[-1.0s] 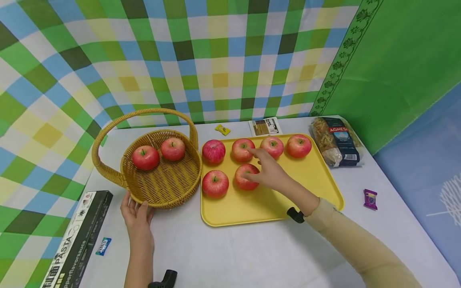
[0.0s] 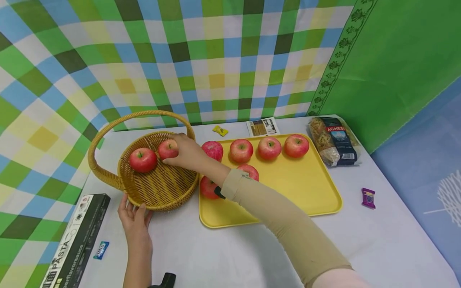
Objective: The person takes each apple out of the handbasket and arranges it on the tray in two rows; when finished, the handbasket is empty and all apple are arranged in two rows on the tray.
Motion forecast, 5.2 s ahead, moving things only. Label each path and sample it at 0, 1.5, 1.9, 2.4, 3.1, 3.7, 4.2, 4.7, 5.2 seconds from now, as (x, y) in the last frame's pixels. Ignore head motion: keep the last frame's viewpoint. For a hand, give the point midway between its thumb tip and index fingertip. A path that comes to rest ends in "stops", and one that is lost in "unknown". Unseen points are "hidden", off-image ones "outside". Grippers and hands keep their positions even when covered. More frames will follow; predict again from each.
red apple: (169, 150) (166, 151) (162, 149) (173, 148) (266, 148) (281, 172) (277, 174) stops
right hand: (168, 148) (167, 150) (163, 148) (175, 146) (270, 147) (285, 171) (280, 175) (279, 175) (279, 165)

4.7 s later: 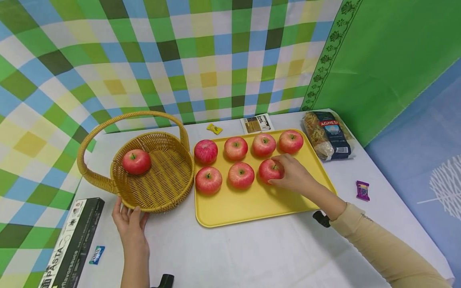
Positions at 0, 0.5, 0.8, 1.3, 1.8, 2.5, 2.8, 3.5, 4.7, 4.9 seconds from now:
red apple: (136, 162) (136, 162) (136, 162) (136, 162) (136, 162) (135, 161) (134, 162) (132, 161) (146, 151) (187, 143)
right hand: (274, 172) (274, 161) (259, 149) (204, 146) (154, 153) (136, 160) (131, 157) (130, 160) (150, 151) (192, 143)

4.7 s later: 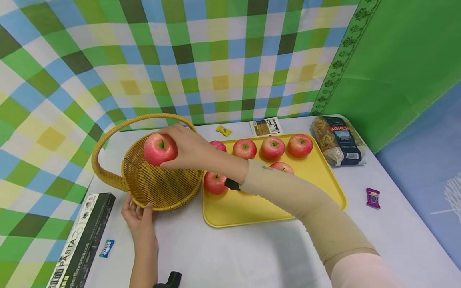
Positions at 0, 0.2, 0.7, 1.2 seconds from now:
red apple: (160, 150) (200, 144) (310, 143) (315, 167)
right hand: (163, 149) (204, 144) (315, 142) (320, 167)

